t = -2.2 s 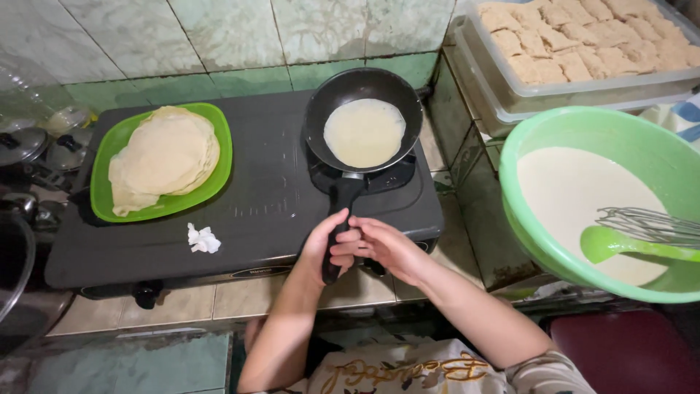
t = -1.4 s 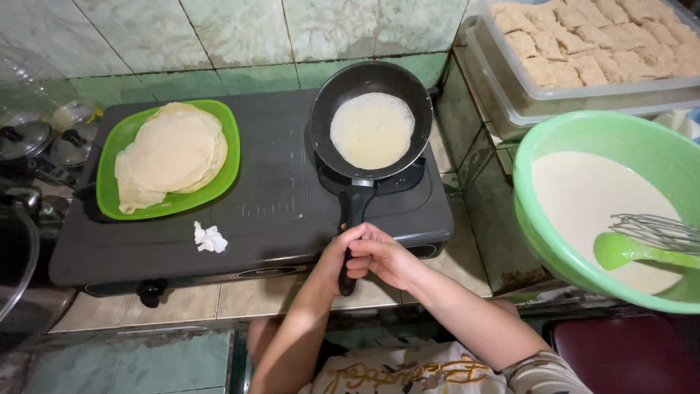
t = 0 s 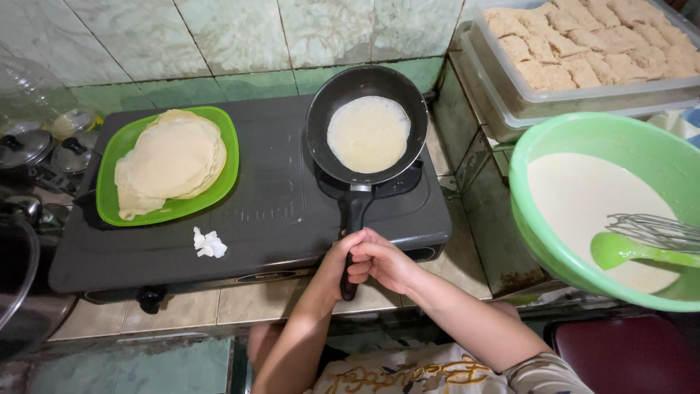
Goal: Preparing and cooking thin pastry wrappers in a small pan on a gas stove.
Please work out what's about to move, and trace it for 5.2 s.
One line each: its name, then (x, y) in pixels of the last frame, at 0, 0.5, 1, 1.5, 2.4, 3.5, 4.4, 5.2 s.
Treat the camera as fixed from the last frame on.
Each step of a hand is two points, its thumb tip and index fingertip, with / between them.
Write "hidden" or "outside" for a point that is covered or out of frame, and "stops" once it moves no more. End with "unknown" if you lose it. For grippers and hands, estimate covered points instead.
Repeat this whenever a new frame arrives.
left hand: (360, 231)/(357, 251) (360, 231)/(359, 249) (360, 231)/(356, 251) (360, 231)/(360, 247) (361, 229)/(360, 247) (363, 229)/(359, 248) (362, 217)/(356, 234) (362, 215)/(357, 236)
right hand: (357, 247)/(356, 242) (357, 246)/(355, 242) (358, 246)/(355, 242) (358, 247)/(356, 241) (359, 247)/(357, 240) (359, 246)/(356, 239) (357, 232)/(358, 226) (359, 230)/(357, 223)

